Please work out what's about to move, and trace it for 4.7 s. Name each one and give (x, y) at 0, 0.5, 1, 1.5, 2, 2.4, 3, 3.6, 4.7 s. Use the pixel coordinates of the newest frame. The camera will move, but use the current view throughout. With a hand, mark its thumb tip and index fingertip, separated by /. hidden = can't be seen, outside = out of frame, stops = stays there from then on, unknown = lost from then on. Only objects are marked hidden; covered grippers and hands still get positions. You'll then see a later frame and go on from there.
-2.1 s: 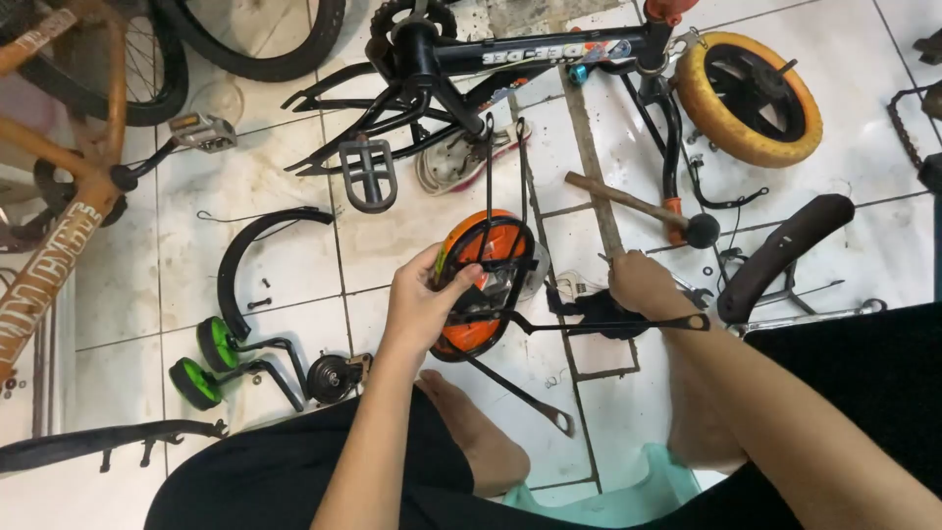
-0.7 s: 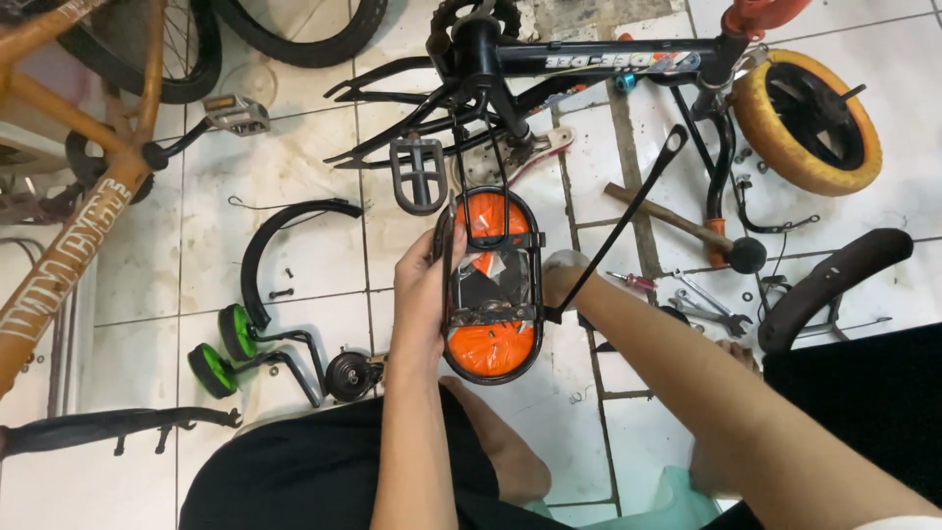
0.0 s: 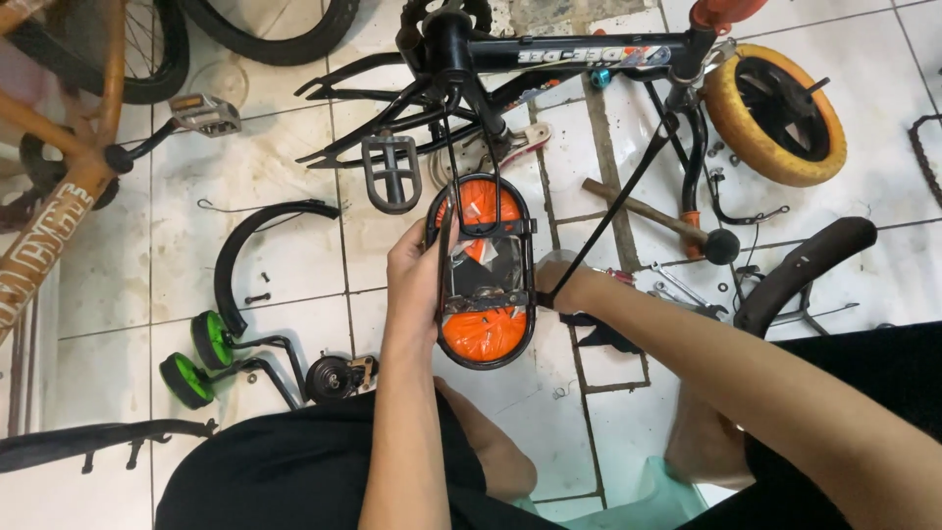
black bicycle rear rack with orange padded seat: (484, 271) (468, 264) (467, 252) (443, 234) (440, 230) (434, 226) (465, 221) (446, 222) (438, 225)
small yellow sponge: hidden hidden hidden hidden hidden (567, 188) (520, 211) (510, 244) (546, 219)
left hand: (460, 211)/(463, 218) (452, 203)/(446, 209) (440, 196)/(439, 204) (394, 165)/(404, 176) (363, 192)/(377, 193) (353, 210)/(370, 207) (385, 202)/(405, 201) (364, 212)/(381, 208) (351, 218)/(355, 210)
right hand: (543, 280)/(554, 287) (562, 286)/(548, 273) (566, 282)/(560, 278) (561, 287)/(552, 288) (576, 281)/(560, 277) (571, 209)/(557, 183) (540, 212)/(525, 203) (519, 262)/(507, 256) (552, 225)/(540, 213)

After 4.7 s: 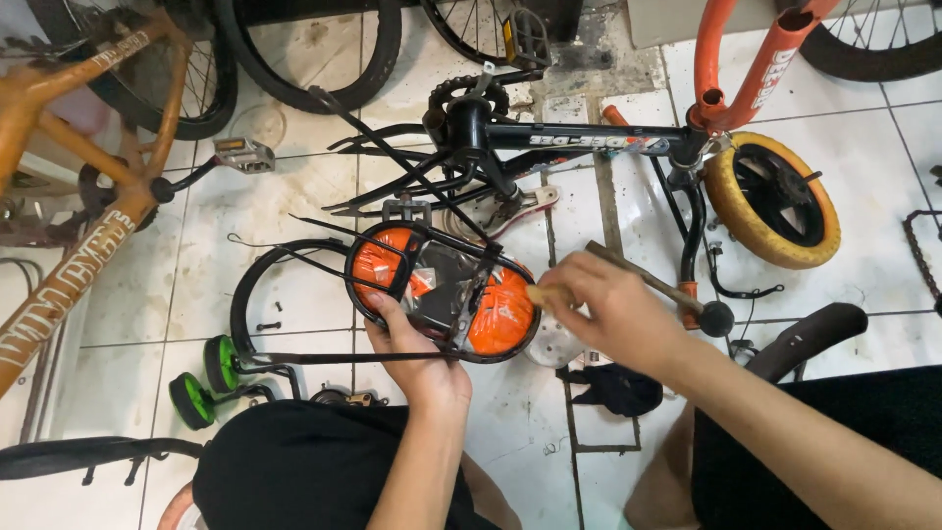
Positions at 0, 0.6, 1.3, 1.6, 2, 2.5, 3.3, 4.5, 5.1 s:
black bicycle rear rack with orange padded seat: (443, 291) (480, 300) (448, 291) (441, 289) (433, 283) (444, 284) (457, 290) (481, 298) (492, 294)
small yellow sponge: (539, 296) (560, 273) (536, 338) (555, 282) (532, 317) (525, 324) (501, 342) (501, 339) (492, 360)
left hand: (367, 283)/(372, 272) (405, 275)/(423, 271) (375, 280)/(380, 271) (367, 285)/(370, 274) (360, 283)/(363, 272) (375, 286)/(373, 279) (399, 284)/(397, 276) (428, 283)/(436, 281) (412, 281)/(430, 278)
right hand: (544, 301)/(533, 291) (553, 278)/(550, 273) (539, 349)/(530, 348) (559, 290)/(549, 278) (538, 324)/(524, 320) (524, 329)/(511, 323) (516, 338)/(506, 334) (517, 343)/(512, 344) (500, 367)/(487, 357)

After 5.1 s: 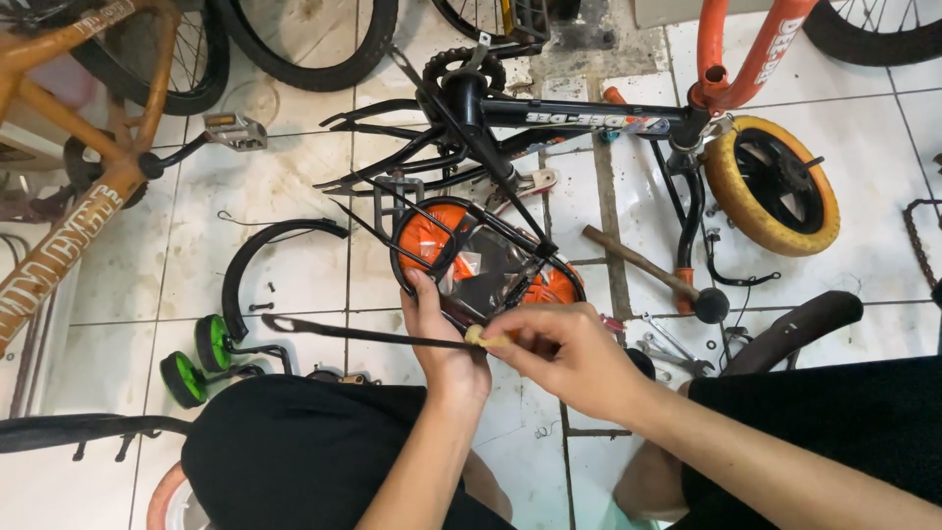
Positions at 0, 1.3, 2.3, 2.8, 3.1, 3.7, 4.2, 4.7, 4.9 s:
black bicycle rear rack with orange padded seat: (484, 271) (480, 263) (523, 293) (529, 309) (526, 306) (533, 305) (473, 294) (447, 298) (446, 299)
small yellow sponge: (483, 337) (494, 331) (533, 299) (519, 303) (513, 307) (558, 251) (553, 324) (540, 323) (535, 323)
left hand: (402, 255)/(422, 254) (374, 257)/(404, 229) (460, 278)/(481, 293) (489, 285)/(491, 307) (484, 279)/(486, 299) (486, 279)/(491, 298) (434, 254)/(434, 276) (428, 254)/(422, 276) (429, 256)/(420, 277)
right hand: (491, 345)/(478, 334) (499, 336)/(483, 325) (537, 307)/(530, 295) (524, 308)/(511, 306) (520, 315)/(509, 320) (573, 258)/(568, 258) (558, 331)/(557, 320) (557, 328)/(546, 326) (551, 333)/(547, 334)

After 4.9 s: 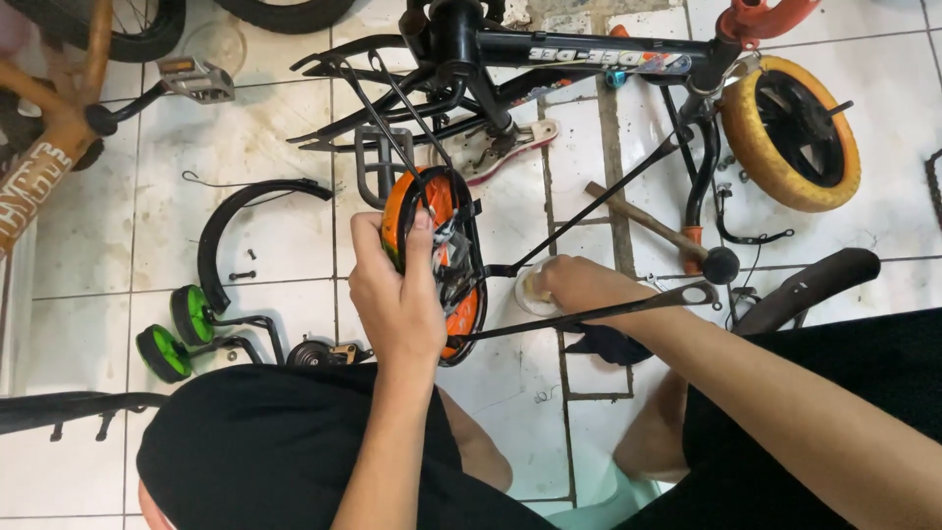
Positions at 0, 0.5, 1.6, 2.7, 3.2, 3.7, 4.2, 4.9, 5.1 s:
small yellow sponge: (536, 287) hidden hidden hidden hidden hidden hidden hidden (562, 298)
right hand: (554, 298)/(548, 299) (538, 306)/(547, 309) (547, 279)/(529, 287) (542, 290)/(536, 292) (547, 296)/(535, 292) (545, 289)/(541, 286) (543, 281)/(543, 277) (544, 325)/(532, 314) (556, 323)/(545, 292)

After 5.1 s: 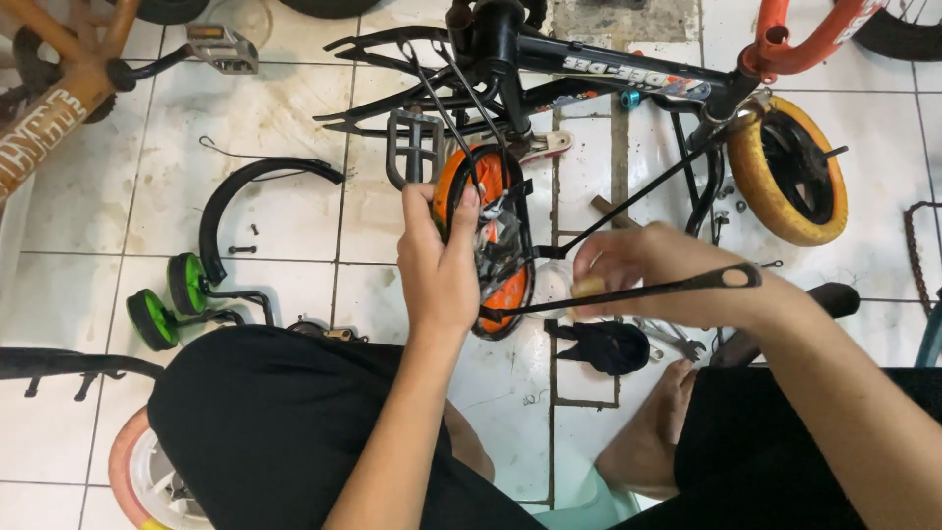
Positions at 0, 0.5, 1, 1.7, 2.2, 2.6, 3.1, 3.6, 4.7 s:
black bicycle rear rack with orange padded seat: (487, 243) (565, 266) (554, 250) (549, 251) (539, 243) (557, 249) stops
small yellow sponge: (589, 290) (560, 252) (551, 255) hidden hidden (545, 317) (555, 317) (558, 313) (589, 236)
left hand: (467, 192)/(457, 209) (521, 234)/(520, 236) (509, 234)/(508, 233) (502, 232)/(499, 228) (501, 225)/(495, 221) (515, 228)/(510, 223) (518, 231)/(514, 229) (509, 232)/(506, 231) (528, 240)/(513, 235)
right hand: (581, 312)/(571, 283) (543, 255)/(550, 242) (539, 252)/(547, 258) (524, 283)/(532, 289) (556, 277)/(560, 276) (539, 316)/(547, 318) (554, 317)/(555, 317) (552, 308)/(562, 307) (591, 235)/(594, 234)

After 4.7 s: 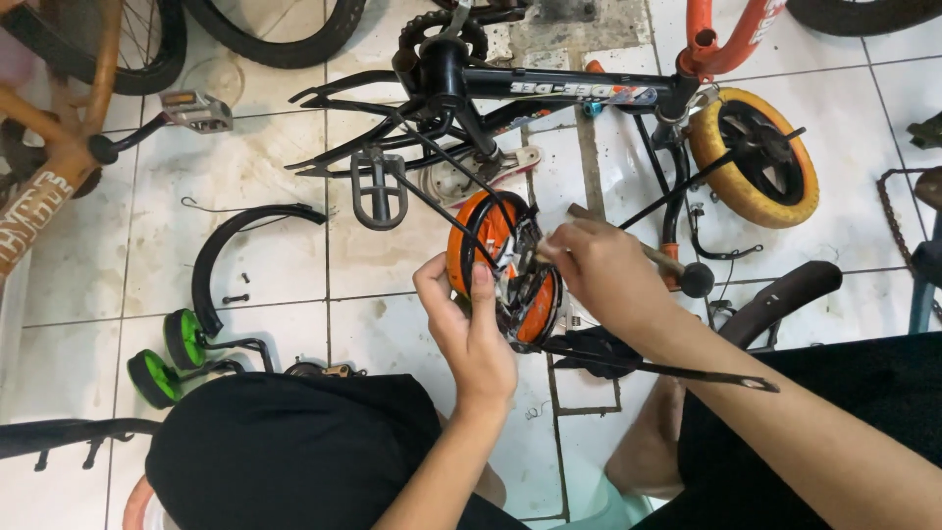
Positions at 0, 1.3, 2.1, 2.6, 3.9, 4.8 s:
black bicycle rear rack with orange padded seat: (506, 272) (548, 305) (578, 325) (541, 341) stops
small yellow sponge: (545, 250) (544, 219) (544, 234) (526, 253) (527, 325) (546, 247)
left hand: (474, 266)/(464, 262) (500, 254)/(497, 252) (501, 279)/(543, 248) (479, 295)/(541, 263) (503, 277)/(552, 272) (501, 290)/(560, 294)
right hand: (546, 248)/(549, 248) (542, 224)/(553, 214) (541, 226)/(543, 228) (524, 251)/(528, 235) (530, 337)/(512, 333) (536, 258)/(535, 249)

